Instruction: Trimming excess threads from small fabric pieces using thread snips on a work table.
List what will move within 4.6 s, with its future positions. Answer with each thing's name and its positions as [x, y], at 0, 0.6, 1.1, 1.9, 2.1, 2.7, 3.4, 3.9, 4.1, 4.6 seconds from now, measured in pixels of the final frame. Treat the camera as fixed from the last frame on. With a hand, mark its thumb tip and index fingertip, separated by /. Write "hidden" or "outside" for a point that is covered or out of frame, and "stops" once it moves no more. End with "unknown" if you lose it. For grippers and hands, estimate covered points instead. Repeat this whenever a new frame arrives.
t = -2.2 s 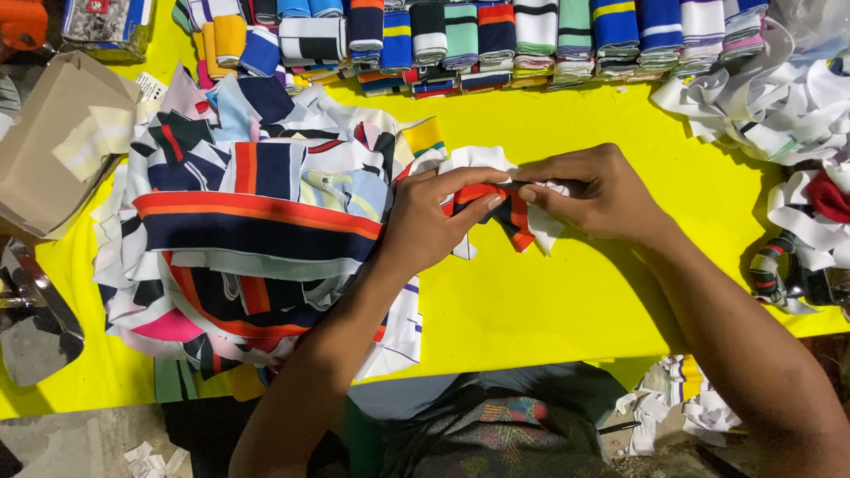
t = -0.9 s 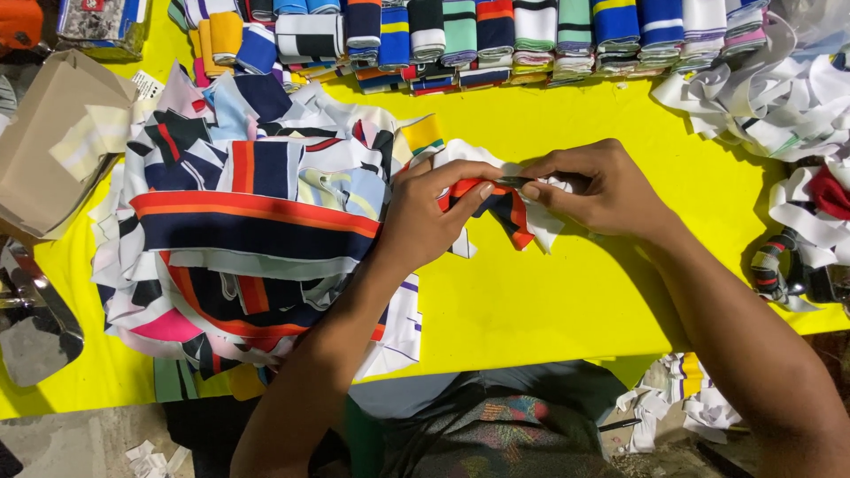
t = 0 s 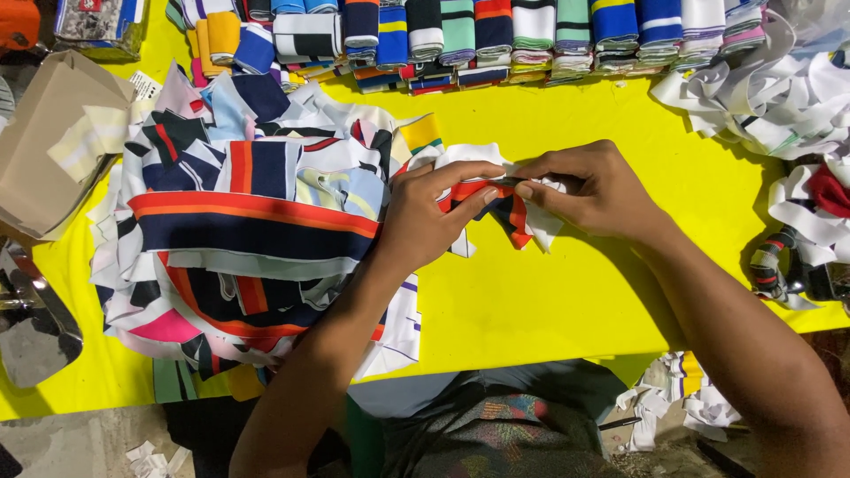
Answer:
small metal thread snips: [530, 181] [530, 181] [530, 181] [530, 181] [530, 180] [549, 181] [553, 173] [550, 165] [550, 163] [556, 150]
left hand: [492, 193]/[498, 165] [494, 194]/[500, 166] [495, 195]/[502, 165] [495, 196]/[503, 166] [496, 196]/[503, 164] [497, 197]/[499, 140] [479, 188]/[465, 172] [491, 197]/[511, 184] [480, 185]/[498, 220] [492, 190]/[511, 183]
right hand: [520, 184]/[509, 178] [519, 182]/[507, 177] [519, 182]/[505, 176] [516, 185]/[504, 179] [519, 184]/[506, 179] [513, 198]/[499, 151] [525, 193]/[522, 189] [530, 179]/[526, 181] [529, 177]/[524, 178] [534, 168]/[525, 166]

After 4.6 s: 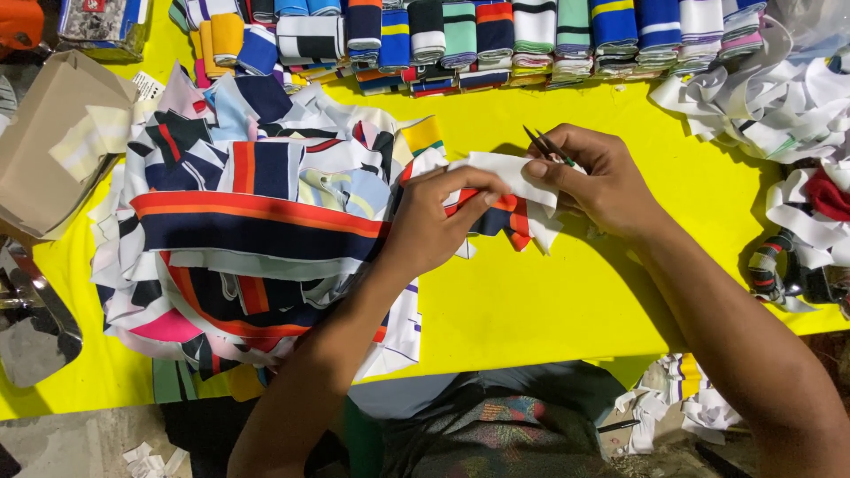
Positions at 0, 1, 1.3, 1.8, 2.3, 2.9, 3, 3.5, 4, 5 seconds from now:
small metal thread snips: [555, 153] [540, 189] stops
left hand: [492, 192]/[511, 184] [493, 192]/[495, 166] [495, 193]/[497, 166] [495, 196]/[501, 176] stops
right hand: [534, 170]/[524, 168] [529, 191]/[515, 182] [529, 188]/[515, 180] [525, 187]/[508, 180] [522, 185]/[506, 177] [522, 187]/[505, 174] [524, 186]/[505, 172] [521, 187]/[502, 171] [524, 187]/[505, 171] [517, 187]/[499, 177]

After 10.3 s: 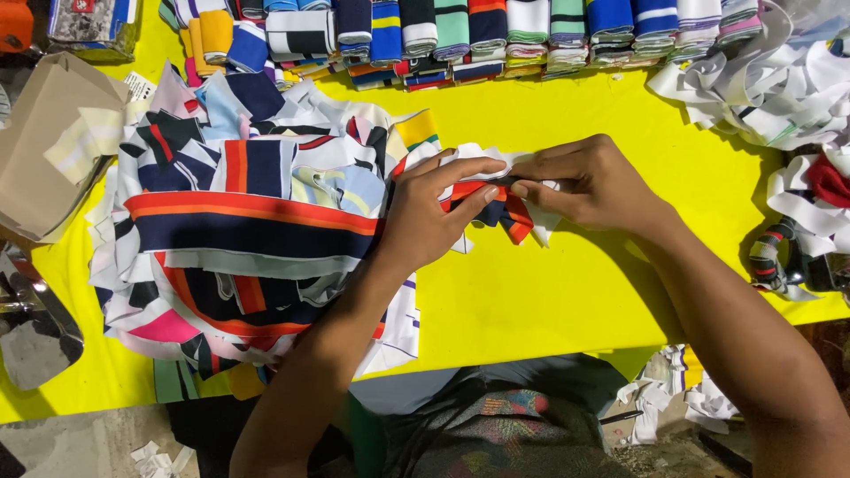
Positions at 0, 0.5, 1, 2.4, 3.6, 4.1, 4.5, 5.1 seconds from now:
small metal thread snips: [530, 181] [530, 182] [529, 182] [562, 158] [551, 159] stops
left hand: [494, 192]/[501, 161] [495, 193]/[501, 161] [495, 193]/[502, 162] [501, 196]/[491, 131] [476, 170]/[466, 136] [485, 188]/[490, 185] [485, 186]/[511, 189] [497, 190]/[511, 173]
right hand: [515, 184]/[498, 175] [514, 188]/[497, 176] [517, 187]/[500, 176] [537, 182]/[513, 130] [527, 183]/[523, 177] [528, 171]/[523, 173] [526, 167]/[523, 170] [523, 159]/[518, 144]

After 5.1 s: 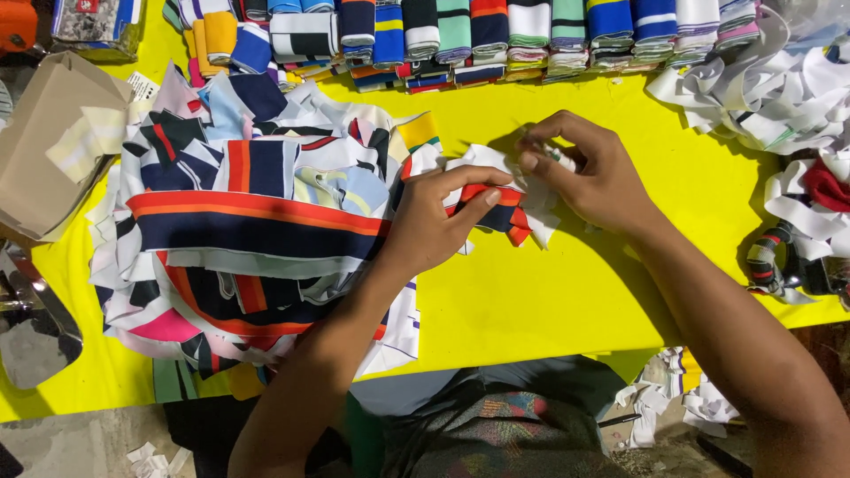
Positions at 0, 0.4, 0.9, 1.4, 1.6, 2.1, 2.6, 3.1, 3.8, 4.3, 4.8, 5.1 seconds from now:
small metal thread snips: [552, 154] [536, 158] [530, 176] stops
left hand: [498, 191]/[512, 174] [498, 187]/[504, 168] [493, 187]/[492, 167] [492, 188]/[496, 168] [495, 187]/[495, 162] [491, 185]/[497, 156] [496, 192]/[503, 162] stops
right hand: [525, 160]/[519, 145] [528, 181]/[525, 159] [527, 172]/[510, 196] [529, 195]/[510, 182] [527, 189]/[506, 176] [525, 184]/[509, 171] [520, 180]/[505, 170] [519, 181]/[505, 175] [515, 183]/[498, 174] [516, 184]/[499, 173] [517, 182]/[502, 177] [514, 185]/[507, 184]

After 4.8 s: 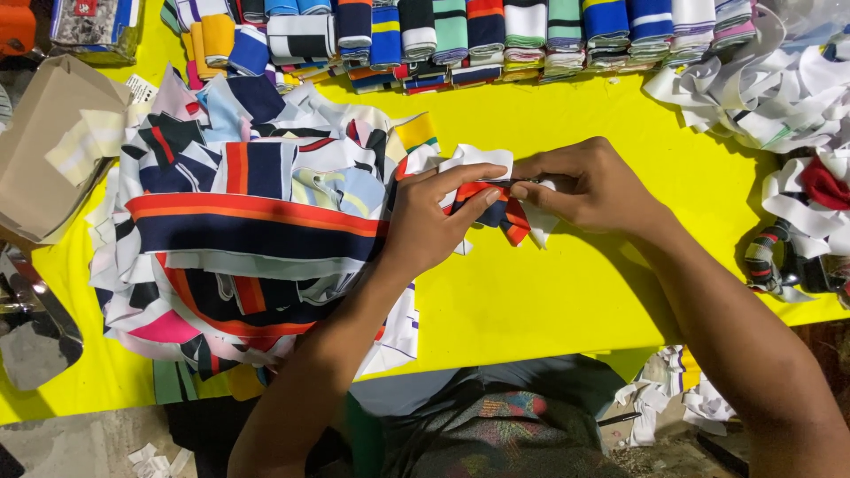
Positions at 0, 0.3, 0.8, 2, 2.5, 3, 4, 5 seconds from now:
right hand: [515, 182]/[500, 178] [512, 185]/[505, 185] [514, 184]/[510, 185] [517, 183]/[517, 185] [514, 183]/[512, 182] stops

